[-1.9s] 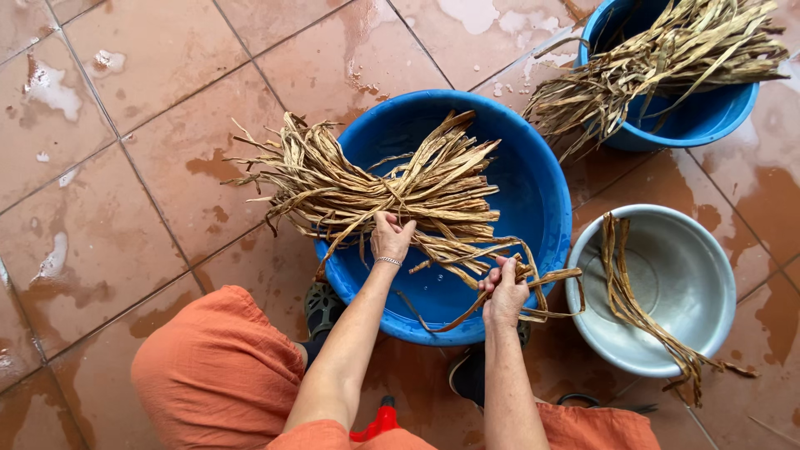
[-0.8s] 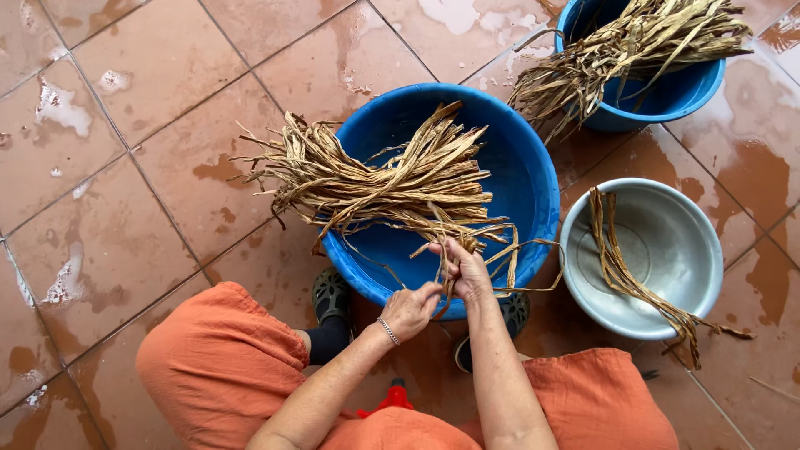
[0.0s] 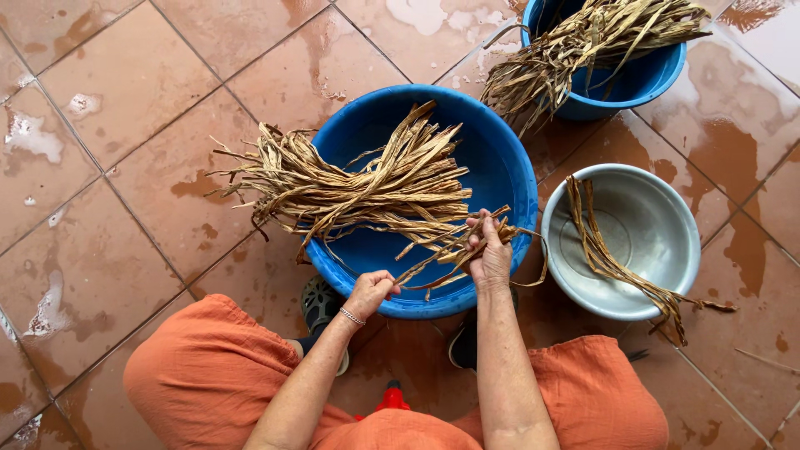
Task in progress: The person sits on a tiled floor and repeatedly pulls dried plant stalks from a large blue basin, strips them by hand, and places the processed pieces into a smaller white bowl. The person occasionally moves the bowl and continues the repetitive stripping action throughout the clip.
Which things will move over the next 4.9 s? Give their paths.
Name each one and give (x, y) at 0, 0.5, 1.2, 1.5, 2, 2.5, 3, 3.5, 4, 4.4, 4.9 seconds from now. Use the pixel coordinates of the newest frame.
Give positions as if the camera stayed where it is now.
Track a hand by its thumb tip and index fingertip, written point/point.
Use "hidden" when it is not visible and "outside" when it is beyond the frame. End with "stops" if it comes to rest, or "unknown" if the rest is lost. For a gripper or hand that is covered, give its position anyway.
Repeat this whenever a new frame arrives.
bunch of wet dried stalks: (468, 246) (489, 243) (491, 238) (450, 246) (457, 242) (465, 243) (457, 242) (465, 243) (474, 229) (497, 204) (557, 157)
left hand: (392, 282)/(395, 290) (393, 270)/(399, 263) (376, 216)/(367, 200) (384, 210)/(376, 204) (385, 259)/(381, 253) (378, 260)/(370, 251) (442, 232)/(445, 228) (446, 237)/(453, 248) (463, 216)/(467, 234) (478, 220)/(478, 235) (445, 233)/(445, 243)
right hand: (488, 217)/(481, 212) (527, 210)/(521, 209) (492, 219)/(489, 220) (434, 237)/(426, 235) (457, 222)/(448, 219) (474, 216)/(466, 212) (449, 226)/(438, 219) (461, 221)/(450, 216) (479, 190)/(463, 201) (545, 138)/(530, 149) (673, 73)/(656, 79)

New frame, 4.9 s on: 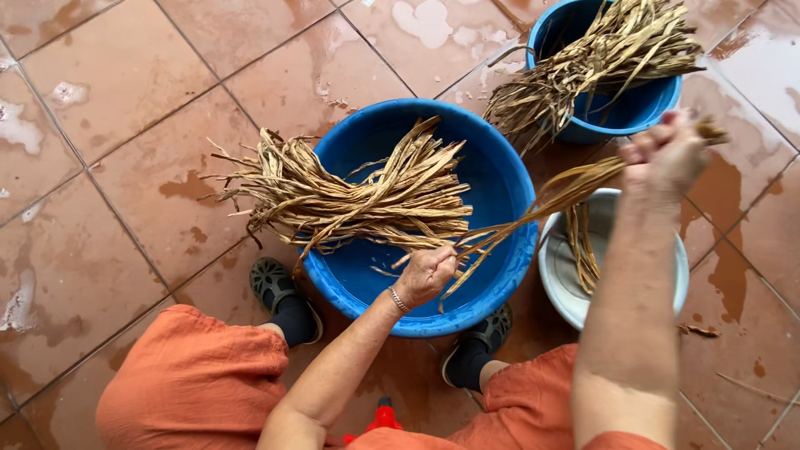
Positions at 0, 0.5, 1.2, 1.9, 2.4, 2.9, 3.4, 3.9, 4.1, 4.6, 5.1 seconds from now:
bunch of wet dried stalks: (569, 190) (604, 183) (461, 263) (461, 242) (473, 233) (482, 239) (530, 225) (580, 193) (599, 190) (618, 185) (498, 231)
left hand: (454, 258)/(453, 268) (392, 272)/(394, 269) (400, 181)/(392, 169) (423, 240)/(423, 238) (461, 232)/(462, 236) (468, 248)/(465, 256) (476, 271)/(470, 277) (456, 270)/(452, 275) (445, 278)/(441, 284) (410, 268)/(410, 266) (399, 253)/(398, 248)
right hand: (683, 116)/(667, 121) (756, 114)/(736, 124) (419, 266)/(419, 255) (477, 208)/(466, 212) (470, 223)/(463, 219) (489, 215)/(481, 219) (591, 172)/(584, 177) (705, 131)/(700, 135) (744, 133)/(736, 137) (699, 175)/(686, 174) (436, 224)/(438, 230)

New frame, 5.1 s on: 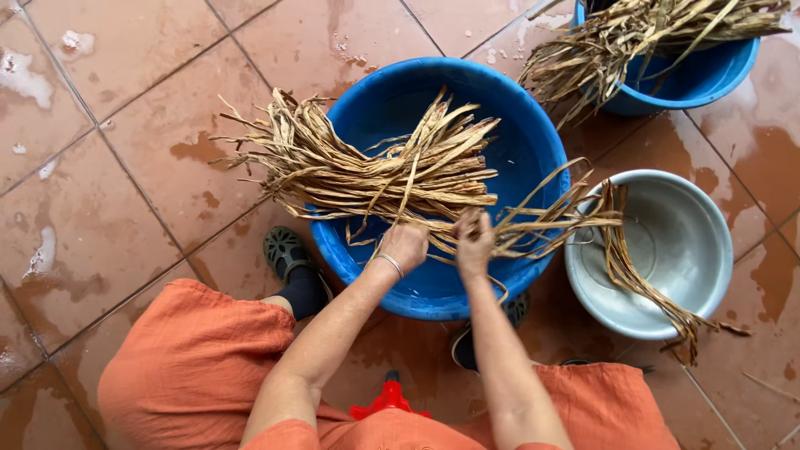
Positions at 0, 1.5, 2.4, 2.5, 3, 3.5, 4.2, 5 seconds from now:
bunch of wet dried stalks: (531, 228) (501, 231) (572, 216) (594, 212) (669, 196) (705, 167) (579, 180) (449, 242)
left hand: (420, 240)/(420, 235) (482, 220)/(482, 222) (511, 271)/(506, 281) (513, 271)/(506, 279) (490, 285)/(486, 289) (433, 260)/(434, 256) (488, 286)/(463, 171) (402, 248)/(406, 237)
right hand: (463, 215)/(464, 220) (495, 209)/(485, 206) (661, 156)/(647, 160) (692, 143)/(684, 146) outside outside (740, 39)/(685, 72) (492, 224)/(498, 215)

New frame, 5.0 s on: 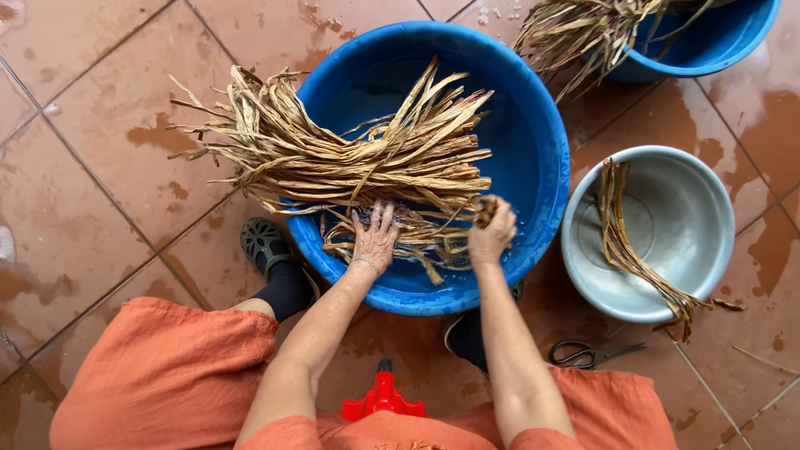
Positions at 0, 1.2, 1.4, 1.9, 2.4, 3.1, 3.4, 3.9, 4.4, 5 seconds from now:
bunch of wet dried stalks: (438, 231) (470, 140) (448, 134) (414, 130) (311, 133) (273, 126) (286, 139) (589, 201) (624, 270) (609, 281)
small bunch of wet brown stalks: (628, 260) (628, 260) (628, 260) (628, 260) (628, 260) (628, 260) (628, 260) (628, 260) (628, 260) (620, 276)
left hand: (387, 238)/(392, 226) (498, 148)/(498, 145) (467, 73)/(467, 115) outside/(400, 47) outside (4, 6)/(47, 23) (87, 18)/(107, 30) (541, 146)/(532, 142) (587, 214)/(583, 223) (562, 225)/(556, 229)
right hand: (482, 213)/(489, 203) (512, 214)/(514, 134) (463, 186)/(447, 169) (415, 160)/(401, 179) (367, 213)/(372, 212) (429, 180)/(439, 188) (435, 195)/(434, 192) (742, 307)/(732, 303) (720, 360)/(725, 337) (579, 241)/(608, 223)

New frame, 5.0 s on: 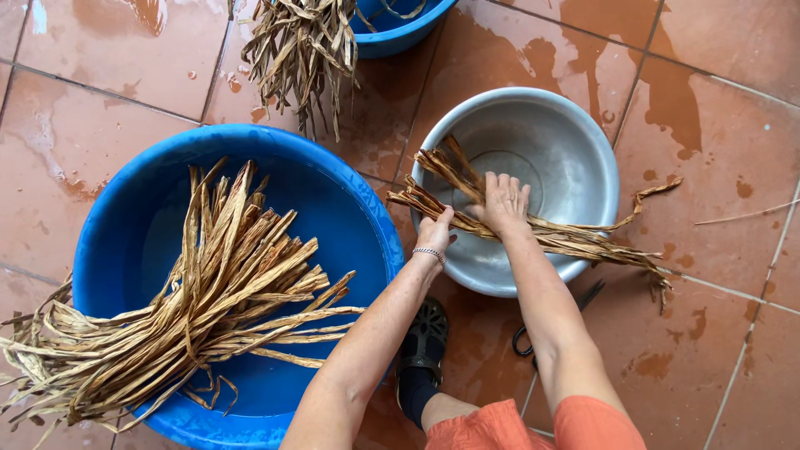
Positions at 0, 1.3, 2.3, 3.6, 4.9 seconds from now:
bunch of wet dried stalks: (525, 230) (514, 197) (493, 202) stops
small bunch of wet brown stalks: (528, 222) (514, 197) hidden hidden hidden
few long dried stalks: hidden (324, 346) (338, 323) (317, 324) (438, 233)
left hand: (449, 208)/(451, 212) (440, 166)/(421, 171) (346, 312)/(347, 304) (337, 293)/(350, 286) (314, 343)/(313, 338)
right hand: (474, 212)/(489, 180) (463, 171)/(462, 145) (367, 286)/(368, 273) (334, 250)/(328, 270) unknown

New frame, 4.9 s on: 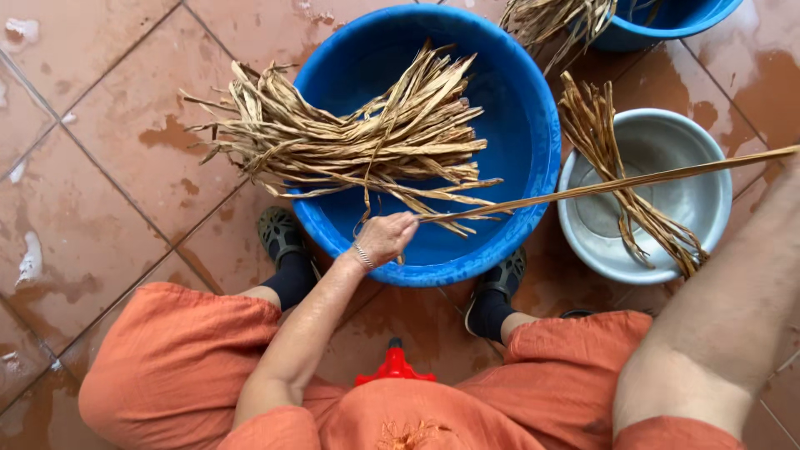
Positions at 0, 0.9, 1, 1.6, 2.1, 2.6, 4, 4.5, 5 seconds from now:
few long dried stalks: (600, 188) (490, 227) (486, 220) (482, 199) (521, 196) (560, 184) (506, 241) (490, 238) (513, 204)
left hand: (414, 232)/(411, 229) (464, 211)/(468, 202) (462, 214)/(465, 202) (469, 204)/(470, 214) (478, 226)/(474, 235) (437, 231)/(433, 239) (444, 179)/(446, 182) (479, 200)/(483, 206) (492, 210)/(492, 214)

